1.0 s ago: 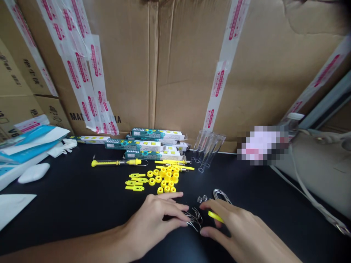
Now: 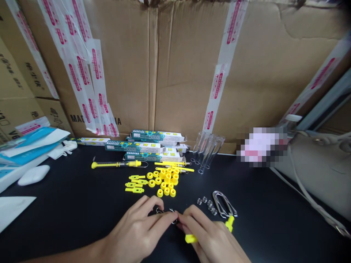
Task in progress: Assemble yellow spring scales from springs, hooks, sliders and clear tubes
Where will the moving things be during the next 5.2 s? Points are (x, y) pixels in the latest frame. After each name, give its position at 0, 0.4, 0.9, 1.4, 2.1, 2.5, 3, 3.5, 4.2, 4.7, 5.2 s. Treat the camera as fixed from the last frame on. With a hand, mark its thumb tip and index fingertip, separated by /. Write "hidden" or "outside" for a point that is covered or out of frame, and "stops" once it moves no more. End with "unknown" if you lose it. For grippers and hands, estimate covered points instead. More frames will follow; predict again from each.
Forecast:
yellow rod with spring: (195, 237) (204, 221) (182, 226) (179, 221) (186, 225) (191, 232) (193, 231) (195, 238) (193, 234) (194, 239) (196, 242)
flat yellow slider: (230, 224) (244, 228) (242, 239) (240, 253) (234, 222) (226, 216) (227, 216) (225, 216) (230, 220) (229, 219) (228, 218)
round yellow cap: hidden hidden (181, 230) (161, 215) (152, 208) (153, 208) (152, 211) hidden hidden (153, 221) (158, 216)
bunch of small metal hooks: (169, 215) (167, 210) (172, 201) (172, 201) (165, 215) (166, 214) (167, 214) (168, 215) (170, 219) stops
left hand: (167, 219)/(178, 215) (162, 212)/(170, 211) (179, 247)/(178, 215) (159, 216)/(169, 212) (162, 232)/(158, 214) (162, 228)/(163, 202) (154, 215)/(163, 207) (155, 215)/(158, 200) (158, 226)/(166, 213) (160, 225)/(161, 221) (175, 252)/(163, 216)
right hand: (188, 221)/(178, 221) (194, 223)/(179, 200) (191, 242)/(175, 212) (192, 236)/(175, 206) (174, 227)/(171, 206) (175, 225)/(173, 205) (184, 221)/(170, 211) (180, 221)/(174, 222) (178, 222)/(174, 206) (178, 222)/(172, 214) (180, 224)/(175, 216)

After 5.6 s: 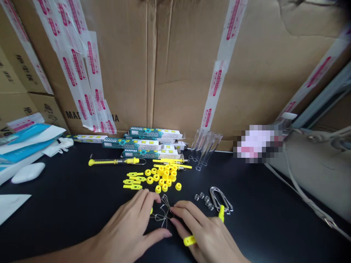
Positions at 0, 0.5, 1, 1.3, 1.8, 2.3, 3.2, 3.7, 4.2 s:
yellow rod with spring: (191, 240) (198, 257) (214, 242) (209, 202) (207, 199) (174, 187) (156, 197) (189, 218) (191, 235)
flat yellow slider: (222, 213) (221, 210) (230, 197) (227, 186) (228, 186) hidden hidden (205, 176) (212, 196)
round yellow cap: (151, 211) (156, 203) (180, 201) (186, 184) (188, 184) (157, 185) (145, 186) (150, 185) (150, 185)
bunch of small metal hooks: (165, 212) (168, 210) (169, 210) (174, 206) (175, 213) (175, 215) (174, 222) (165, 214) (165, 210)
left hand: (164, 228)/(160, 205) (154, 207)/(169, 196) (166, 237)/(175, 208) (167, 234)/(183, 213) (163, 227)/(183, 222) (163, 236)/(184, 231) (161, 236)/(186, 234) (160, 227)/(168, 208) (158, 219)/(169, 208)
right hand: (177, 220)/(170, 210) (173, 228)/(167, 210) (196, 205)/(184, 195) (193, 187)/(188, 183) (194, 186)/(186, 184) (166, 185)/(158, 183) (160, 188)/(151, 190) (164, 216)/(169, 204) (176, 215)/(172, 214)

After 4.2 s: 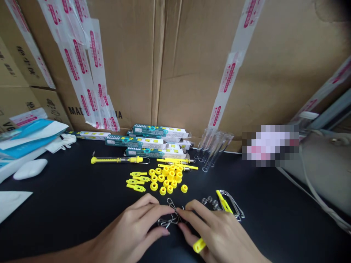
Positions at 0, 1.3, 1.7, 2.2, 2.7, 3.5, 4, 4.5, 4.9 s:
yellow rod with spring: (200, 245) (196, 220) (197, 222) (194, 227) (196, 225) (194, 219) (195, 202) (178, 209) (177, 197)
flat yellow slider: (224, 202) (238, 206) (236, 205) (232, 208) (230, 199) (220, 194) (233, 202) (224, 207) (216, 212)
left hand: (163, 225)/(175, 213) (163, 220)/(176, 208) (165, 221)/(178, 206) (164, 224)/(180, 201) (164, 223)/(180, 205) (162, 221)/(180, 209) (165, 221)/(178, 205) (165, 207)/(169, 211) (158, 192)/(157, 197)
right hand: (184, 222)/(178, 219) (202, 215)/(191, 218) (196, 216)/(188, 220) (184, 215)/(180, 220) (185, 223)/(178, 215) (192, 212)/(179, 216) (186, 215)/(178, 192) (193, 218)/(174, 190) (198, 205)/(190, 192)

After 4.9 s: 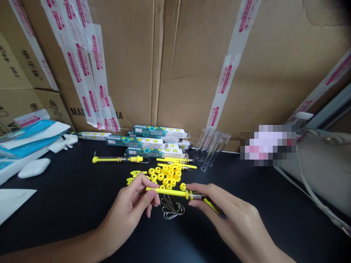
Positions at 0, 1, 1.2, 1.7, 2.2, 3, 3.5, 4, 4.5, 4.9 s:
yellow rod with spring: (175, 193) (163, 208) (166, 219) (169, 240) (169, 229) (167, 228) (166, 224) (165, 230) (125, 208) (123, 212)
flat yellow slider: (212, 207) (185, 224) (176, 226) (175, 243) (175, 231) (180, 230) (181, 227) (178, 233) (181, 236) (175, 241)
left hand: (157, 188)/(156, 194) (163, 213)/(171, 213) (169, 222)/(170, 223) (176, 238)/(163, 243) (167, 225)/(162, 247) (167, 224)/(162, 243) (169, 220)/(162, 236) (166, 220)/(161, 243) (164, 224)/(166, 241) (165, 225)/(165, 248)
right hand: (195, 201)/(188, 188) (182, 213)/(174, 216) (176, 231)/(169, 212) (183, 230)/(181, 248) (185, 226)/(177, 234) (184, 233)/(178, 232) (184, 230)/(178, 233) (178, 237)/(178, 244) (179, 234)/(178, 252) (178, 239)/(176, 253)

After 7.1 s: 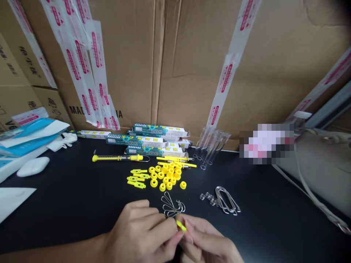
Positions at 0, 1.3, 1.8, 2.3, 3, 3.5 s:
yellow rod with spring: hidden hidden hidden (165, 225) (157, 223) (155, 223)
flat yellow slider: hidden (183, 228) (181, 230) (191, 212) (152, 163) (142, 163)
left hand: (179, 226)/(167, 244) (176, 226)/(166, 238) (174, 232)/(176, 247) (177, 226)/(173, 228) stops

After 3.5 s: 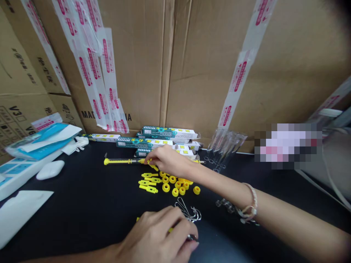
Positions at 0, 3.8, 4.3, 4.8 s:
right hand: (154, 160)/(146, 165) (245, 198)/(233, 189) (244, 197)/(235, 193) (257, 238)/(237, 228)

